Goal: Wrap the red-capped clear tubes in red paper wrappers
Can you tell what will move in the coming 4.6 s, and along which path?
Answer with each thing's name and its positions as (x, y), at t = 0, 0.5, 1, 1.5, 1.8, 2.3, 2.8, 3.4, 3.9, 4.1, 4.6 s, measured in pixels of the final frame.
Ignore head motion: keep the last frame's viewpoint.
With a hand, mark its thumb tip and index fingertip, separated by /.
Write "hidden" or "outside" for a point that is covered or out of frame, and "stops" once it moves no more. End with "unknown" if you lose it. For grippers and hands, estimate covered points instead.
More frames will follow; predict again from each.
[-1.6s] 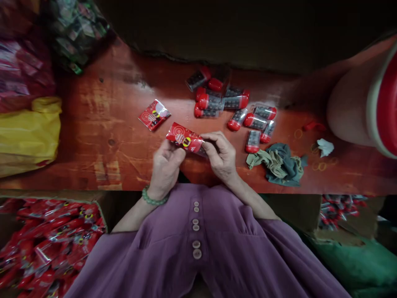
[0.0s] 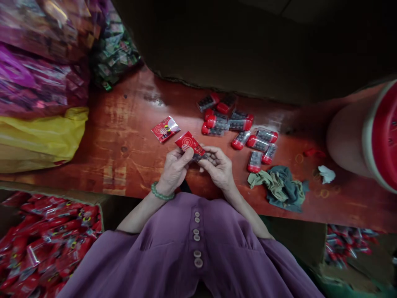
red-capped clear tube: (200, 154) (199, 162) hidden hidden hidden hidden hidden hidden hidden hidden hidden
red printed wrapper: (190, 146) (196, 159) hidden hidden hidden hidden hidden hidden hidden hidden hidden
red-capped clear tube: (255, 161) (255, 161) (255, 161) (255, 161) (255, 161) (255, 161) (255, 161) (228, 160) (226, 159) (225, 159) (218, 157)
red-capped clear tube: (269, 154) (269, 154) (269, 154) (269, 154) (269, 154) (270, 155) (240, 146) stops
red-capped clear tube: (258, 143) (258, 143) (258, 143) (258, 143) (258, 143) (258, 143) (231, 131) stops
left hand: (197, 149)/(200, 149) (205, 166)/(205, 165) unknown
right hand: (198, 161)/(201, 149) (197, 173)/(208, 166) (198, 194)/(198, 183) (274, 184)/(272, 171) (276, 180)/(270, 182) (275, 153)/(280, 141) (237, 147)/(243, 135) (235, 152)/(233, 145) (229, 171)/(223, 156) (225, 168)/(223, 155) (218, 165)/(217, 151)

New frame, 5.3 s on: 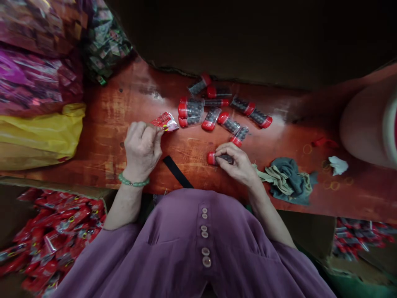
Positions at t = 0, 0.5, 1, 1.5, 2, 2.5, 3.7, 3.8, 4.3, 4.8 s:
red-capped clear tube: (220, 159) (201, 168) (204, 163) (211, 152) (209, 165) (206, 169) (212, 163) (214, 163) (216, 165) (215, 154)
red printed wrapper: (163, 123) (186, 157) (192, 156) (188, 155) (190, 154) (191, 159) (197, 159) (199, 159) (199, 159) (196, 162)
left hand: (161, 130)/(158, 138) (190, 157)/(185, 163) (200, 162)/(202, 166) (195, 153)/(191, 156) (192, 146)/(189, 160) (203, 165)/(194, 159) (200, 157)/(204, 150) (199, 158)/(204, 160) (203, 163)/(196, 161) (202, 167)/(196, 162)
right hand: (217, 159)/(216, 158) (192, 158)/(191, 162) (194, 154)/(200, 159) (211, 149)/(209, 142) (205, 153)/(203, 147) (193, 159)/(199, 165) (203, 152)/(200, 152) (205, 153)/(201, 149) (206, 160)/(206, 148) (210, 158)/(211, 148)

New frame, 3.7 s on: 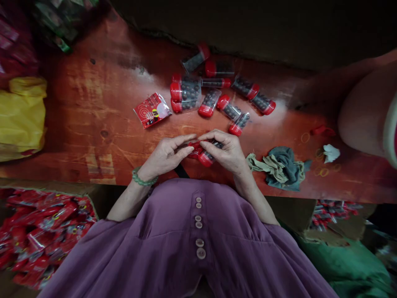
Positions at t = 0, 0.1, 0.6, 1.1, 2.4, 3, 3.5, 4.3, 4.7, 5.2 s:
red-capped clear tube: (210, 154) (212, 153) (215, 156) (214, 146) (213, 156) (215, 157) (217, 160) (212, 158) (214, 153) (208, 149)
red printed wrapper: (194, 150) (196, 150) (196, 150) (193, 153) (197, 158) (198, 159) (198, 162) (197, 160) (194, 151) (189, 140)
left hand: (197, 148)/(201, 139) (196, 149)/(201, 150) (200, 154)/(192, 152) (199, 159)/(192, 153) (201, 160)/(203, 162) (206, 161)/(203, 163) (204, 161)/(206, 159) (210, 164)/(208, 166) (197, 154)/(204, 150) (202, 150)/(199, 146)
right hand: (200, 142)/(196, 142) (202, 143)/(197, 138) (204, 151)/(203, 138) (209, 149)/(210, 138) (207, 159)/(201, 152) (210, 164)/(202, 152) (212, 169)/(204, 151) (205, 162)/(198, 150) (210, 152)/(205, 145) (202, 150)/(199, 143)

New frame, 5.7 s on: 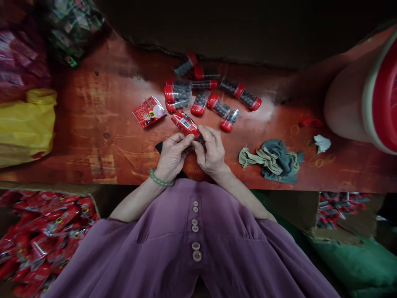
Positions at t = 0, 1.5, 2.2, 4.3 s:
red printed wrapper: (185, 124) (181, 113) (183, 115) hidden
left hand: (194, 134)/(190, 139) (198, 124)/(194, 121) (197, 123)/(197, 127) unknown
right hand: (195, 143)/(196, 128) (194, 140)/(196, 130) (192, 136)/(193, 130) (231, 127)/(222, 119)

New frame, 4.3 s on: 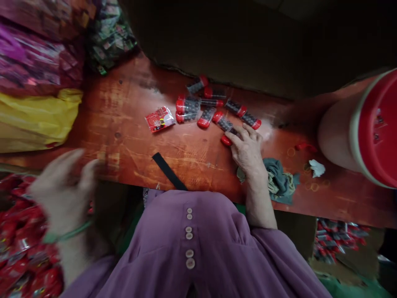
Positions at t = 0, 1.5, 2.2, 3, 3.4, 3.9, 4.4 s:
red-capped clear tube: (231, 137) (211, 148) (213, 151) (205, 161) (202, 162) (201, 161) (195, 151)
red printed wrapper: (159, 119) (159, 116) (160, 119) (188, 156) (190, 161) (192, 160) (184, 146)
right hand: (231, 142)/(223, 134) (211, 140)/(208, 138) (216, 144)/(209, 141) (201, 158)/(193, 149) (198, 160)/(190, 155) (196, 157)/(192, 155) (194, 149)/(191, 145)

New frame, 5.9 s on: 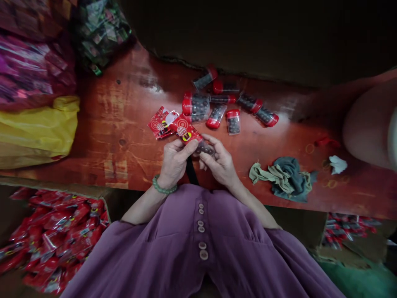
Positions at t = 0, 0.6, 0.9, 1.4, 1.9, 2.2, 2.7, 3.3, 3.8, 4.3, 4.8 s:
red-capped clear tube: (203, 147) (198, 146) (193, 152) (168, 176) hidden hidden hidden hidden hidden hidden hidden
red printed wrapper: (187, 132) (190, 137) (183, 140) (162, 174) hidden hidden hidden hidden hidden hidden hidden
red-capped clear tube: (196, 103) (196, 103) (196, 103) (196, 103) (196, 103) (196, 103) (196, 103) (208, 125) (210, 147) (212, 164) (213, 172)
red printed wrapper: (164, 123) (164, 123) (164, 123) (164, 123) (165, 124) (161, 125) (167, 122) (166, 125) (176, 151) (186, 156) (189, 164)
left hand: (200, 140)/(199, 142) (203, 146)/(201, 147) (196, 151)/(198, 150) (174, 185)/(177, 177) (66, 204)/(53, 208) (155, 148)/(148, 131) (168, 133)/(173, 133) (167, 140)/(172, 134) (173, 152)/(178, 152) (184, 159)/(184, 158) (187, 166)/(189, 164)
right hand: (199, 153)/(199, 135) (195, 156)/(195, 130) (191, 169)/(191, 139) (174, 186)/(170, 172) (173, 127)/(168, 123) (170, 132)/(168, 129) (195, 112)/(191, 97) (214, 121)/(205, 110) (210, 142)/(208, 132) (208, 156)/(202, 151) (206, 166)/(195, 156)

